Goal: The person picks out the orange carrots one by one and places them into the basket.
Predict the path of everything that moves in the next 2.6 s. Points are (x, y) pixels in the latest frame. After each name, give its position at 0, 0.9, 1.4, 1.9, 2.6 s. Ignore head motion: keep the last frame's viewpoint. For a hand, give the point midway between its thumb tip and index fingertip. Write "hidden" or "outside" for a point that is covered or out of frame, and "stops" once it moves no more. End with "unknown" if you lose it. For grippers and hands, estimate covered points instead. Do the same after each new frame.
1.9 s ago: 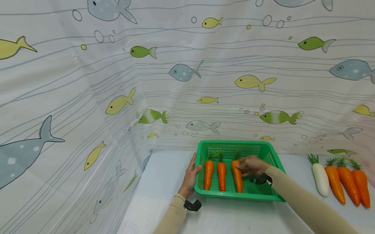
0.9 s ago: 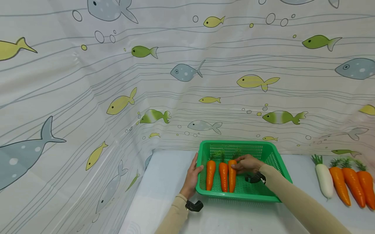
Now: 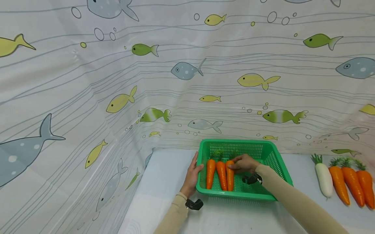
right hand: (228, 166) (228, 166) (227, 167) (227, 167) (237, 166)

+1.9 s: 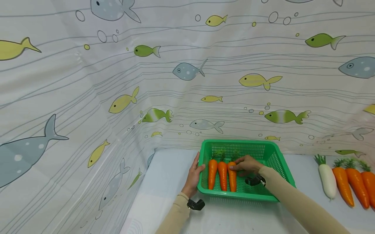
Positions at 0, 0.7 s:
right hand: (229, 167) (239, 166)

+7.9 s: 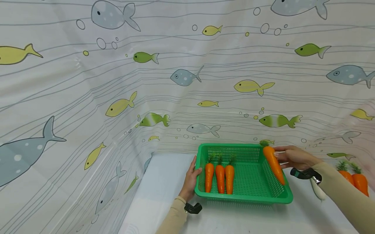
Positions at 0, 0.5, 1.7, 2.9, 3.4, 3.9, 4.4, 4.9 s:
orange carrot: (274, 164) (263, 170) (248, 176) (240, 178) stops
right hand: (269, 153) (257, 159) (245, 168) (237, 170) stops

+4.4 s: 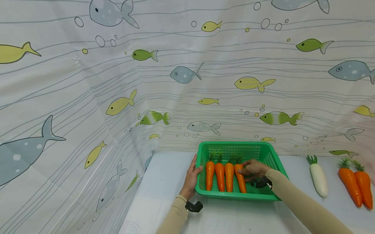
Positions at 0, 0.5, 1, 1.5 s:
right hand: (237, 170) (237, 169) (241, 168) (248, 161)

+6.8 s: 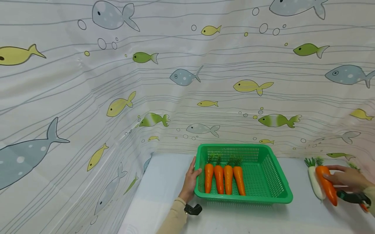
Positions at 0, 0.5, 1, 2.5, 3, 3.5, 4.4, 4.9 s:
orange carrot: hidden (316, 182) (306, 180) (287, 171) (281, 169) (272, 168) (259, 174) (253, 176)

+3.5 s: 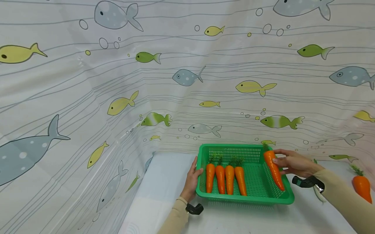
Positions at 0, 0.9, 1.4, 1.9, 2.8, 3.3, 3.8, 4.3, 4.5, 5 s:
orange carrot: (274, 169) (261, 174) (254, 177) (254, 179) (252, 180) stops
right hand: (268, 157) (256, 163) (251, 166) (250, 169) (249, 172) (247, 172) (247, 173) (246, 172) (246, 172) (248, 169)

